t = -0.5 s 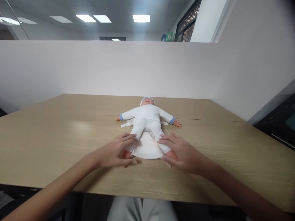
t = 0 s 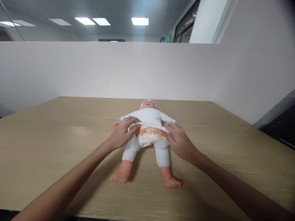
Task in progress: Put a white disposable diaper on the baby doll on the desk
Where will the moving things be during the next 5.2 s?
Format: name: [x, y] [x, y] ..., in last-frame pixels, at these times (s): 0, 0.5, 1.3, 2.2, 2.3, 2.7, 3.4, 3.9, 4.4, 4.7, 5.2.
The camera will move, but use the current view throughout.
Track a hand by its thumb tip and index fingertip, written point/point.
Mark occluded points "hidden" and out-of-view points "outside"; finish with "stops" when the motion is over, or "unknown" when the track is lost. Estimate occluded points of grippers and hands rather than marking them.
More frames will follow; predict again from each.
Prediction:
white disposable diaper: [149, 135] [147, 126] [148, 132] [148, 135] [148, 135] [148, 136] [148, 135] [150, 130] [147, 133] stops
left hand: [140, 125]/[141, 128] [144, 112]/[141, 118] [140, 113]/[137, 117] [165, 131]/[162, 123] [165, 131]/[163, 123] [164, 131]/[162, 125] [162, 129]/[163, 121] [148, 114]/[149, 110] [127, 132]/[123, 133] [126, 133]/[120, 136] [126, 121]/[120, 129]
right hand: [165, 131]/[161, 135] [156, 114]/[153, 118] [171, 133]/[172, 132] [171, 132]/[178, 136] [171, 130]/[177, 134] [159, 120]/[165, 127] [162, 130]/[158, 123] [161, 133]/[156, 121] [158, 133]/[153, 122] [138, 125]/[137, 116] [136, 129]/[133, 134]

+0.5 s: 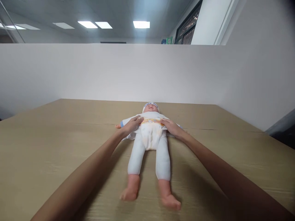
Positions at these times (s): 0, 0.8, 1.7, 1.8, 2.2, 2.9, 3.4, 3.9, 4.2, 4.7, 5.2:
white disposable diaper: [151, 133] [151, 140] [152, 143] [152, 143] [152, 144] [152, 144] [154, 139] [151, 141] [151, 144] [150, 144] [148, 143]
left hand: [147, 118]/[144, 123] [143, 119]/[140, 123] [170, 138]/[167, 129] [170, 138]/[167, 129] [169, 138]/[166, 132] [167, 137]/[168, 128] [152, 120]/[152, 116] [128, 139]/[124, 140] [128, 140]/[121, 143] [127, 127]/[121, 136] [142, 122]/[135, 131]
right hand: [160, 119]/[157, 124] [176, 141]/[177, 139] [177, 140]/[184, 145] [177, 137]/[183, 142] [163, 127]/[170, 134] [168, 139]/[163, 130] [166, 142]/[161, 128] [163, 142]/[158, 129] [140, 132]/[140, 121] [139, 136]/[135, 142] [138, 132]/[146, 129]

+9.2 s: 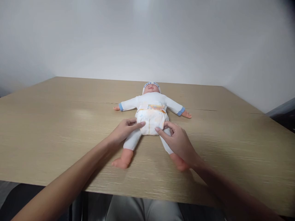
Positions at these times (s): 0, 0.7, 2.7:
baby doll in white outfit: [151, 108] [151, 108] outside
white disposable diaper: [151, 120] [150, 120] outside
left hand: [146, 124]/[146, 127] [130, 115]/[127, 110] unknown
right hand: [157, 128]/[160, 131] [176, 126]/[180, 121] outside

